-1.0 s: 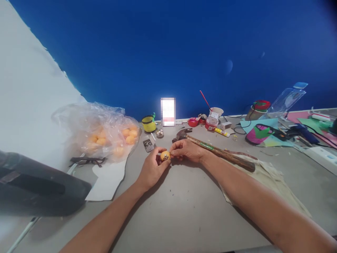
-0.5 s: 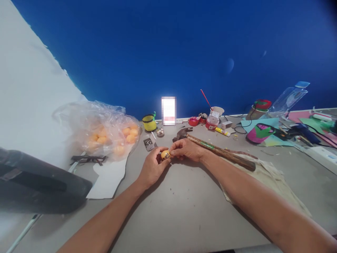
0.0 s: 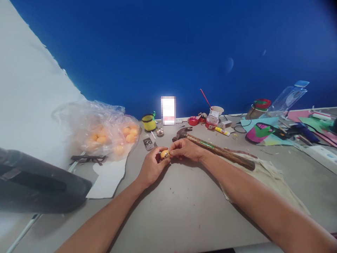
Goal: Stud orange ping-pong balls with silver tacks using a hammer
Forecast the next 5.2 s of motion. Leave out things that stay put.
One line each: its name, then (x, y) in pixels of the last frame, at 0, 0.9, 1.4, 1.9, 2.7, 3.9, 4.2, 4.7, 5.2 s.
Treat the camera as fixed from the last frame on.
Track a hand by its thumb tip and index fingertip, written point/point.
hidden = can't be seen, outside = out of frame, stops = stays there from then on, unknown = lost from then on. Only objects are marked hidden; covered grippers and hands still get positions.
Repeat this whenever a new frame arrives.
claw hammer with wooden handle: (213, 148) (213, 148) (213, 148) (213, 148) (213, 148) (213, 148) (213, 148) (212, 148) (194, 138)
left hand: (170, 159)/(168, 152) (170, 157)/(165, 152) (171, 158)/(165, 152) (175, 160)/(170, 152) (174, 158)/(171, 150) (171, 153)/(166, 149) (168, 151)/(163, 148) (169, 157)/(165, 148) (163, 154)/(162, 152)
right hand: (168, 155)/(170, 154) (166, 154)/(169, 155) (166, 155)/(169, 155) (168, 157)/(171, 154) (167, 147)/(172, 151) (167, 159)/(168, 149) (174, 146)/(171, 139) (185, 139)/(188, 136) (176, 137)/(177, 136)

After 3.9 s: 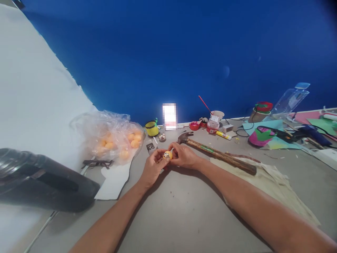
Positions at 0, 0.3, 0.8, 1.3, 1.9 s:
orange ping-pong ball with silver tacks: (168, 155) (163, 155) (164, 157) (160, 157) (160, 156)
claw hammer with wooden handle: (215, 153) (215, 153) (212, 152) (192, 144) (192, 143)
left hand: (171, 157)/(167, 154) (168, 156)/(164, 153) (170, 162)/(166, 153) (164, 159)/(164, 157) (164, 159)/(163, 156)
right hand: (168, 164)/(169, 154) (175, 151)/(173, 145) (186, 144)/(190, 141) (176, 142)/(178, 142) (176, 143)/(176, 143)

